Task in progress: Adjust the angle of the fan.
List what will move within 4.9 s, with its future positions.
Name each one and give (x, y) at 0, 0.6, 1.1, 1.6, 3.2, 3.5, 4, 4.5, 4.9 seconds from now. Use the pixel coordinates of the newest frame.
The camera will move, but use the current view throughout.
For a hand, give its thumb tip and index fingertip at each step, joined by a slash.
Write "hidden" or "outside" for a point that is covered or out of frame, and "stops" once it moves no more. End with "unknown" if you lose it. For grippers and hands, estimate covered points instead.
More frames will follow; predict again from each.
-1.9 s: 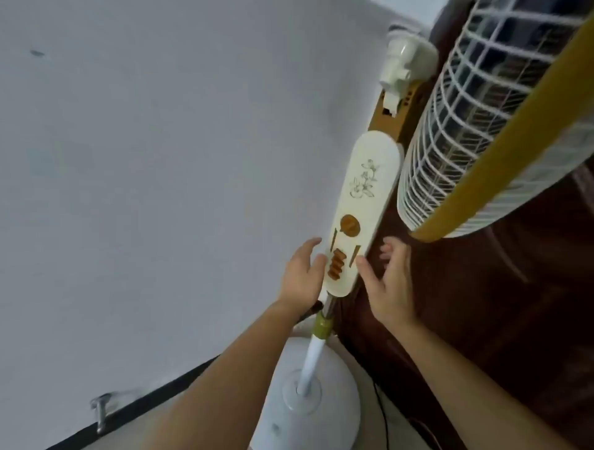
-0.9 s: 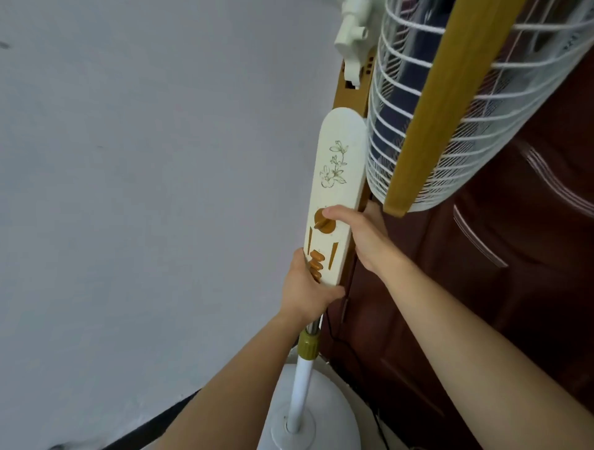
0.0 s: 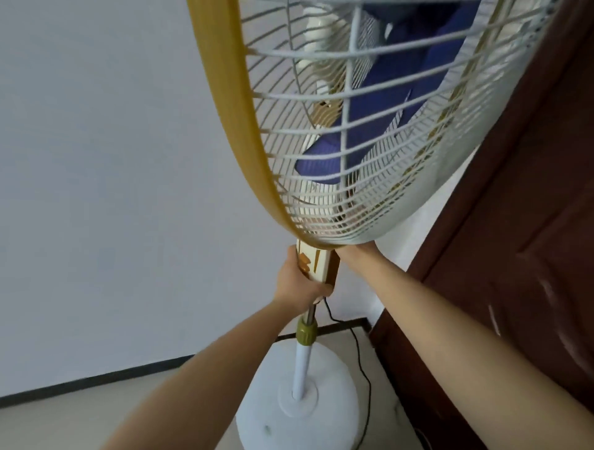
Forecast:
white and yellow pedestal fan: (321, 204) outside hidden hidden hidden hidden hidden hidden hidden
left hand: (334, 288)/(310, 254) outside outside unknown
right hand: (320, 228)/(319, 225) outside unknown

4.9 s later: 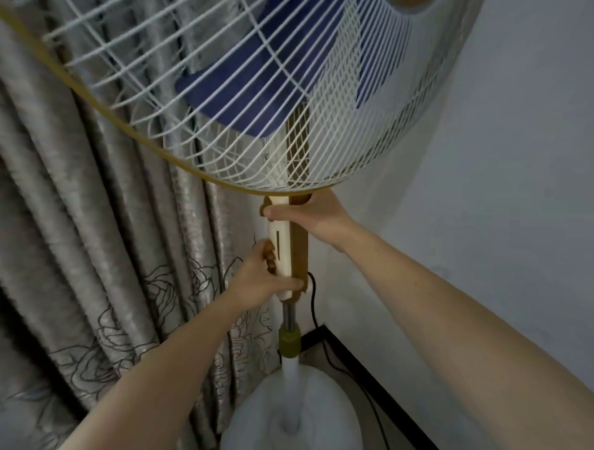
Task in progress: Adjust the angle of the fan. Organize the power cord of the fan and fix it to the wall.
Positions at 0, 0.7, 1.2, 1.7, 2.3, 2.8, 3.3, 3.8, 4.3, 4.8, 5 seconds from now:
white and yellow pedestal fan: (286, 176) (285, 177) (287, 178) (296, 213) stops
black power cord: (351, 375) (351, 375) (351, 375) (351, 375) (396, 392) (392, 328) (543, 333) (434, 271) (407, 252) (403, 237) (400, 238)
left hand: (304, 284)/(285, 253) (302, 286)/(287, 248) (303, 282)/(286, 254) (298, 306)/(304, 302) (323, 294)/(324, 317) (345, 315)/(360, 303) (328, 311)/(334, 310) (380, 301)/(382, 297) (354, 286)/(360, 295) (377, 266)/(375, 264) (378, 264)/(376, 264)
right hand: (258, 211)/(267, 191) (258, 207)/(266, 190) (281, 209)/(279, 197) (332, 304)/(328, 300) (343, 335)/(347, 349) (371, 320)/(403, 333) (430, 291)/(439, 304) (419, 264)/(432, 262) (409, 259)/(414, 260) (415, 244)/(414, 247) (413, 250)/(414, 256)

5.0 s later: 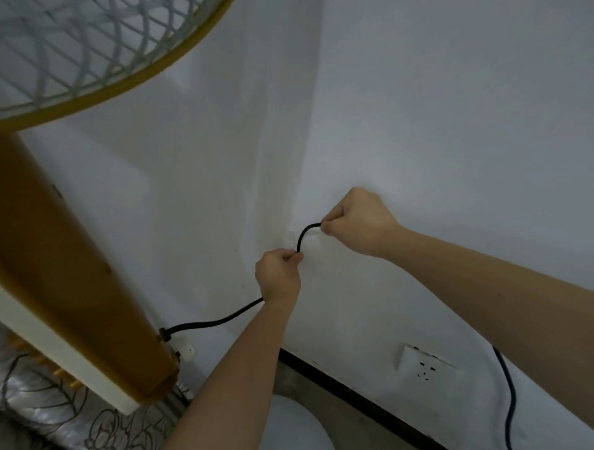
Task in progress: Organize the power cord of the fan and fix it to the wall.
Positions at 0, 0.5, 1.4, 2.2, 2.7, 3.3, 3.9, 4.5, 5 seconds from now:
black power cord: (314, 225) (302, 231) (277, 210) (311, 198) (355, 228) (392, 254) (402, 254) (397, 242) (416, 251)
left hand: (298, 253)/(297, 254) (296, 248)/(291, 247) (294, 248)/(293, 248) (290, 233)/(283, 230) (291, 232)/(287, 232) (356, 235)/(354, 243) (364, 238)/(364, 253) (377, 237)/(373, 247) (376, 238)/(372, 245)
right hand: (336, 226)/(341, 235) (319, 234)/(331, 246) (296, 190)/(296, 194) (339, 197)/(328, 204) (384, 231)/(368, 229) (407, 247)/(395, 248) (426, 238)/(428, 241) (423, 204)/(426, 207) (449, 245)/(429, 238)

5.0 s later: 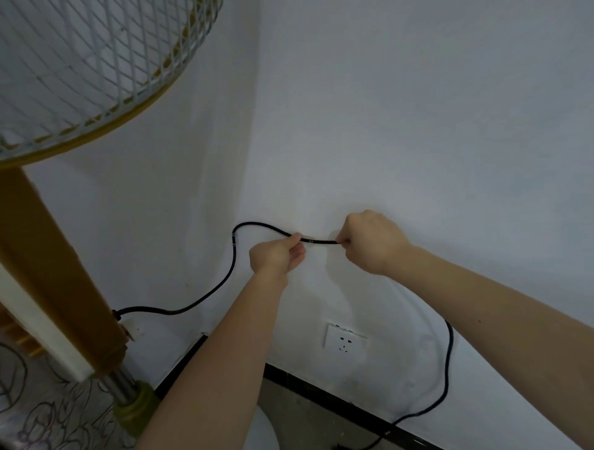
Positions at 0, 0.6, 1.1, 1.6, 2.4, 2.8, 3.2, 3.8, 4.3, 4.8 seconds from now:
black power cord: (323, 242) (329, 248) (348, 253) (366, 267) (388, 283) (398, 279) (398, 276) (405, 276) (411, 278) (428, 290)
left hand: (303, 236)/(299, 242) (315, 239)/(310, 244) (316, 241)/(312, 244) (361, 261)/(357, 264) (378, 275)/(377, 279) (379, 272)/(379, 282) (382, 270)/(384, 282) (396, 268)/(392, 277) (407, 272)/(402, 280) (417, 283)/(415, 291)
right hand: (351, 239)/(340, 235) (359, 263)/(342, 247) (382, 267)/(387, 278) (385, 271)/(390, 280) (418, 290)/(421, 297) (434, 287)/(460, 290) (434, 264)/(446, 267) (447, 283)/(463, 285) (435, 292)/(443, 311) (472, 317)/(481, 338)

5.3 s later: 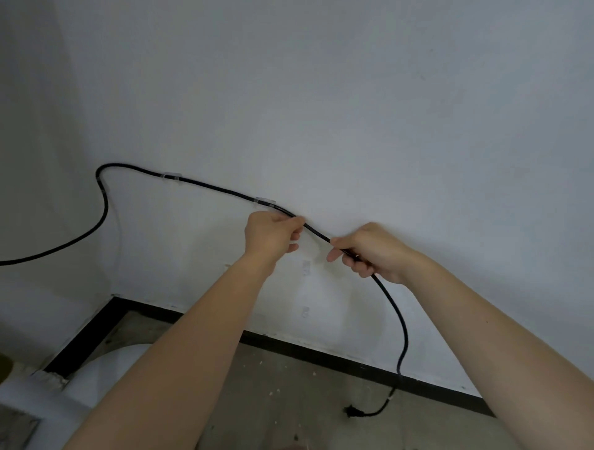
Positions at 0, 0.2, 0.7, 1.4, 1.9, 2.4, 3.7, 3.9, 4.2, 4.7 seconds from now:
black power cord: (283, 210) (283, 210) (290, 215) (296, 223) (293, 226) (290, 228) (292, 222) (293, 220) (294, 222) (297, 230)
left hand: (302, 219)/(299, 227) (302, 220)/(300, 227) (312, 227)/(310, 237) (321, 239)/(321, 248) (314, 259)/(315, 267) (306, 266)/(304, 271) (312, 261)/(308, 269) stops
right hand: (331, 241)/(330, 260) (337, 254)/(339, 278) (332, 258)/(340, 273) (345, 277)/(344, 304) (326, 289)/(318, 306) (322, 302)/(320, 318) (327, 291)/(328, 313) (321, 290)/(322, 301) (309, 288)/(307, 303) (310, 310)/(298, 317)

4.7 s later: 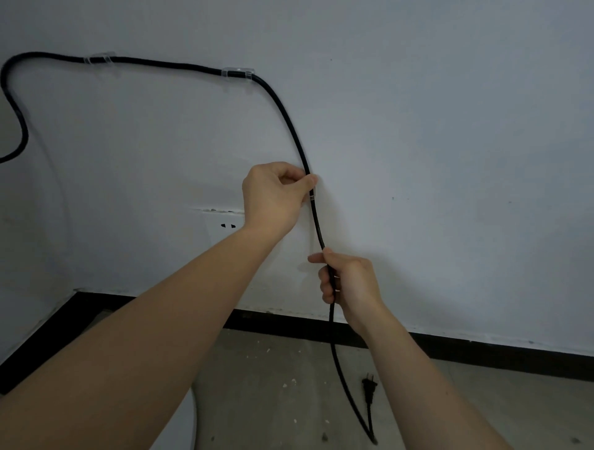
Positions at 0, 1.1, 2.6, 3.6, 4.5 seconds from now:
black power cord: (292, 130) (297, 139) (310, 209) (308, 217) (307, 220)
left hand: (314, 174)/(311, 180) (299, 215)/(305, 210) (319, 260)/(313, 256) (313, 267)/(308, 262) (319, 256)/(315, 261)
right hand: (323, 251)/(308, 262) (317, 254)/(311, 270) (321, 281)/(321, 302) (336, 293)/(338, 300) (340, 283)/(349, 301)

